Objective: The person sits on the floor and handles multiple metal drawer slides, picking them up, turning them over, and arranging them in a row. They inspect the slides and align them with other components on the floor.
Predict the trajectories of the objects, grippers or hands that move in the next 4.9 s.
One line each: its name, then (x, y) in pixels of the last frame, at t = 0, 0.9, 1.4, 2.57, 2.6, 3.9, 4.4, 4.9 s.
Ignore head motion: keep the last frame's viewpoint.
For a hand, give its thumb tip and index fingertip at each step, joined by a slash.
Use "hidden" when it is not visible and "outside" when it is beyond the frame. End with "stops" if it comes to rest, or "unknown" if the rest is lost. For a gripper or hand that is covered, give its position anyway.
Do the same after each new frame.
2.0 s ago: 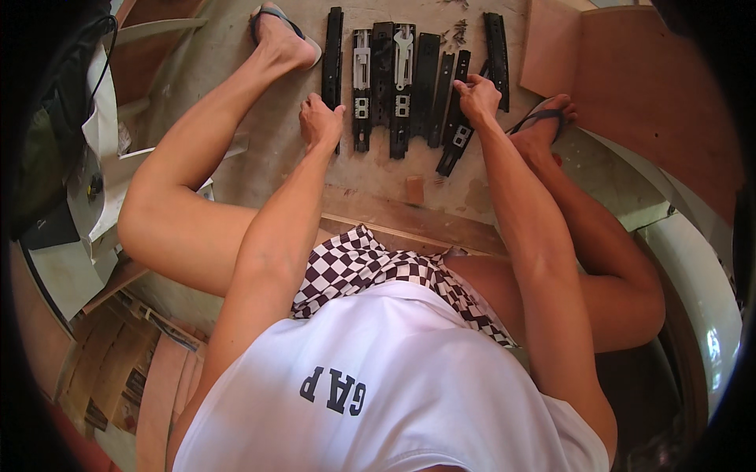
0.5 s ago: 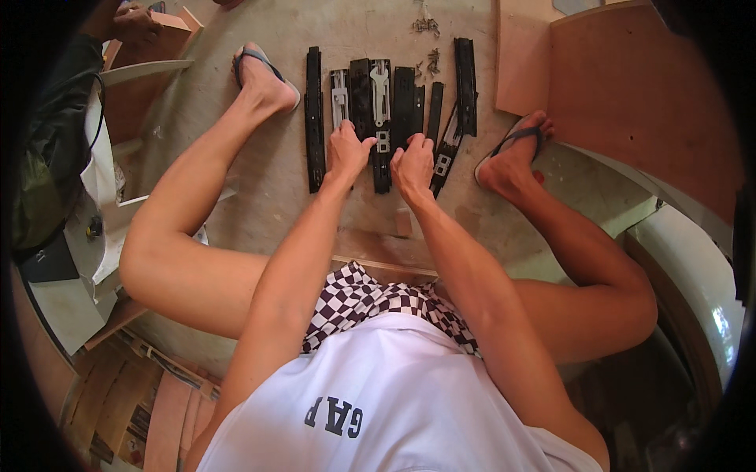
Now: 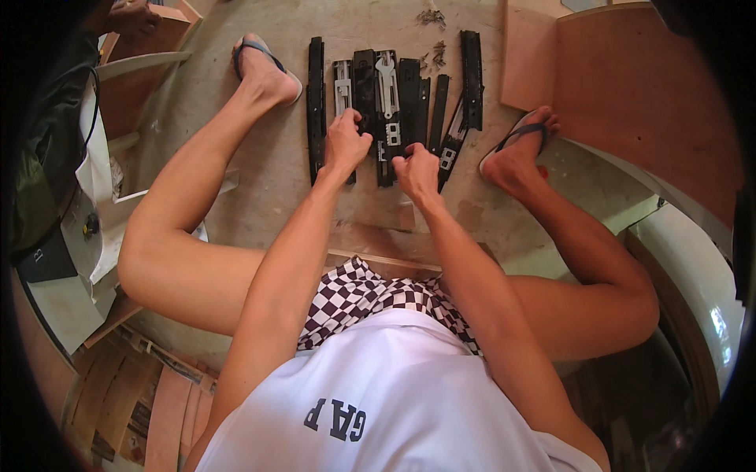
black drawer slide with grey mechanism: (390, 112) (451, 100) (447, 100) (413, 71) (410, 76) (417, 96) (419, 90) (428, 87)
small silver wrench: (386, 78) (459, 33) stops
left hand: (368, 133)/(355, 118) (355, 133)/(352, 122) (355, 138)/(356, 128) (383, 41)/(427, 45) (380, 44)/(422, 46) (388, 55)/(427, 58) (389, 48)/(438, 48) (394, 43)/(452, 46)
right hand: (401, 157)/(410, 151) (458, 132)/(454, 130) (445, 133)/(448, 125) (429, 144)/(424, 137) (427, 147)/(422, 143) (433, 177)/(440, 167) (416, 219)/(448, 152) (412, 227)/(454, 163)

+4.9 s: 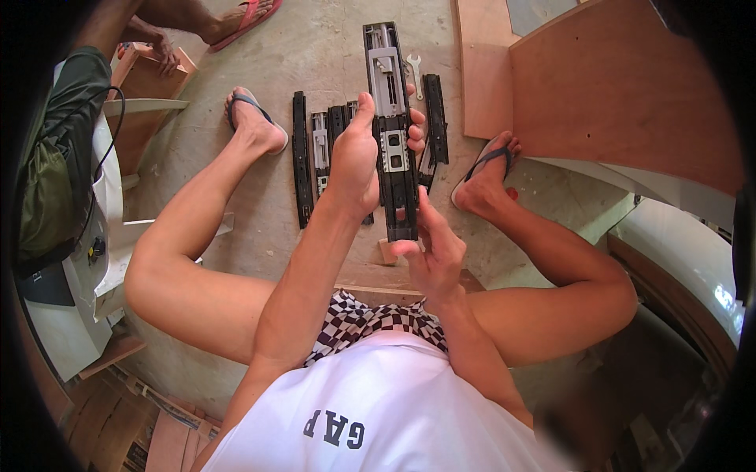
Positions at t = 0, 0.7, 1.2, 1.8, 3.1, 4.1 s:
black drawer slide with grey mechanism: (392, 127) (374, 124) (384, 122) (379, 156) (283, 149) (320, 140)
narrow black inner slide rail: (410, 155) (410, 155) (410, 155) (410, 155) (427, 164) (436, 189)
left hand: (362, 92)/(409, 90) (361, 92)/(388, 89) (377, 93)/(406, 108) (361, 117)/(378, 122) (268, 124)/(276, 100) (297, 98)/(308, 101)
right hand: (389, 248)/(420, 189) (387, 246)/(411, 189) (386, 260)/(414, 199) (417, 230)/(427, 179) (413, 180)/(419, 176) (442, 201)/(420, 185)

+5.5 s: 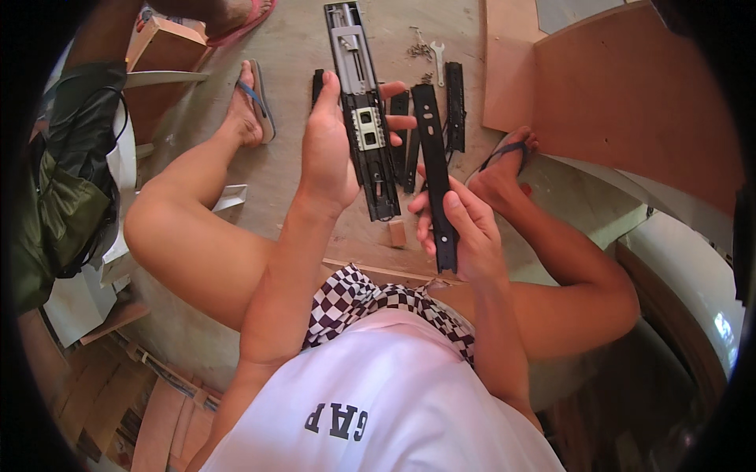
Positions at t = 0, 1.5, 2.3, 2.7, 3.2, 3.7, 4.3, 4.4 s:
black drawer slide with grey mechanism: (364, 114) (316, 99) (306, 86) (335, 95) (345, 96) (345, 96) (306, 59) (320, 55)
narrow black inner slide rail: (436, 175) (466, 170) (403, 215) (403, 209) (402, 197) (397, 200) (391, 201) (391, 187)
left hand: (324, 73)/(386, 79) (266, 67)/(318, 63) (260, 61)/(312, 49) (296, 71)/(330, 64) (305, 71)/(351, 69) (304, 67)/(356, 65) (325, 79)/(312, 27) (334, 78)/(324, 32)
right hand: (454, 190)/(423, 169) (451, 223)/(460, 198) (418, 269)/(421, 219) (418, 255)/(418, 207) (415, 248)/(416, 202) (409, 253)/(413, 208) (395, 251)/(401, 200) (400, 243)/(404, 194)

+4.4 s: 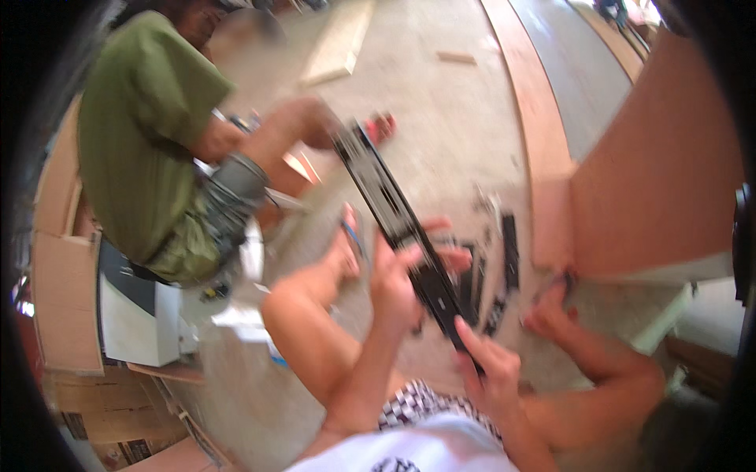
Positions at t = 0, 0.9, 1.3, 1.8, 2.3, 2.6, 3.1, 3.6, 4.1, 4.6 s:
black drawer slide with grey mechanism: (408, 236) (434, 255) (452, 260) (451, 262) (450, 262) (428, 255) (440, 264) (442, 263) (436, 251) (442, 254)
narrow black inner slide rail: (450, 319) (455, 304) (466, 306) (467, 310) (468, 311) (447, 307) (447, 279) (445, 273) (445, 276) (449, 282)
left hand: (416, 253)/(409, 219) (418, 247)/(443, 237) (435, 250)/(457, 238) (436, 248)/(454, 232) (437, 247)/(453, 229) (408, 238)/(437, 230) (418, 241)/(447, 232) (421, 241)/(454, 230) (431, 241)/(442, 238) (441, 255)/(450, 254)
right hand: (456, 357)/(459, 323) (464, 340)/(464, 308) (476, 326)/(475, 296) (482, 324)/(477, 300) (490, 325)/(490, 302) (475, 349)/(478, 316) (456, 363)/(469, 311) (445, 349)/(456, 308) (463, 350)/(469, 333) (459, 352)/(459, 329)

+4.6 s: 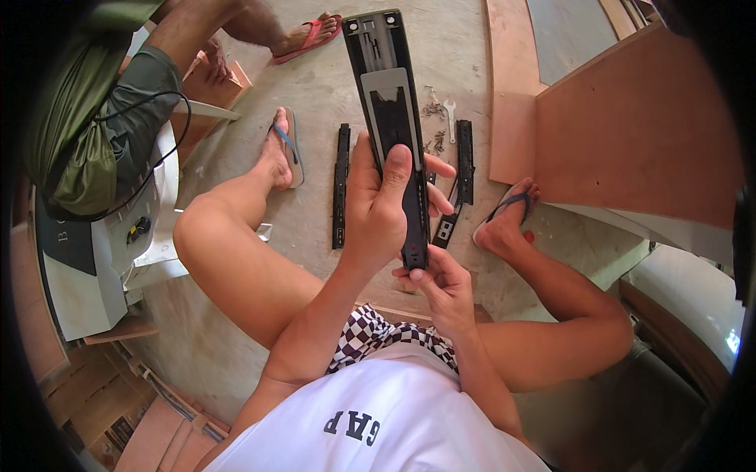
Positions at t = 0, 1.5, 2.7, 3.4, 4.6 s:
black drawer slide with grey mechanism: (397, 147) (401, 149) (414, 181) (409, 156) (404, 164)
narrow black inner slide rail: (404, 183) (409, 191) (420, 221) (415, 196) (408, 179)
left hand: (398, 142)/(409, 144) (403, 178)/(415, 144) (399, 204)/(433, 195) (400, 166)/(425, 180) (400, 160)/(416, 168)

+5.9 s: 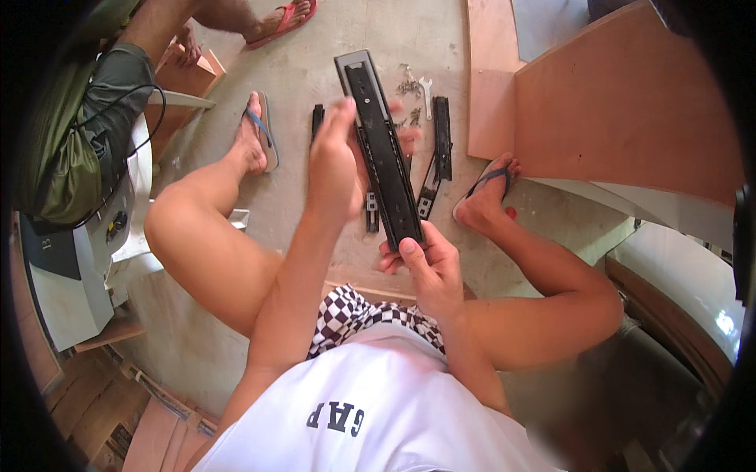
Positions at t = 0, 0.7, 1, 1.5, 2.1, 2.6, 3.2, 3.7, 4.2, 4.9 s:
black drawer slide with grey mechanism: (377, 144) (375, 174) (376, 176) (373, 180) (378, 195) (365, 195) (344, 184) (347, 187) (342, 181) (333, 163)
narrow black inner slide rail: (382, 156) (379, 186) (379, 186) (374, 188) (379, 202) (368, 203) (350, 195) (354, 200) (360, 209) (375, 231)
left hand: (345, 100)/(383, 108) (358, 104)/(367, 99) (359, 101)/(372, 105) (344, 106)/(368, 102) (349, 121)/(376, 120) (329, 116)/(357, 113) (293, 110)/(321, 101) (293, 111)/(320, 102) (289, 110)/(317, 100) (263, 90)/(299, 72)
right hand: (406, 238)/(391, 229) (398, 227)/(381, 225) (397, 226)/(380, 230) (400, 183)/(366, 213) (378, 176)/(366, 203) (366, 192)/(356, 201) (369, 220)/(361, 242) (375, 234)/(374, 214) (381, 248)/(391, 220) (397, 267)/(389, 274)

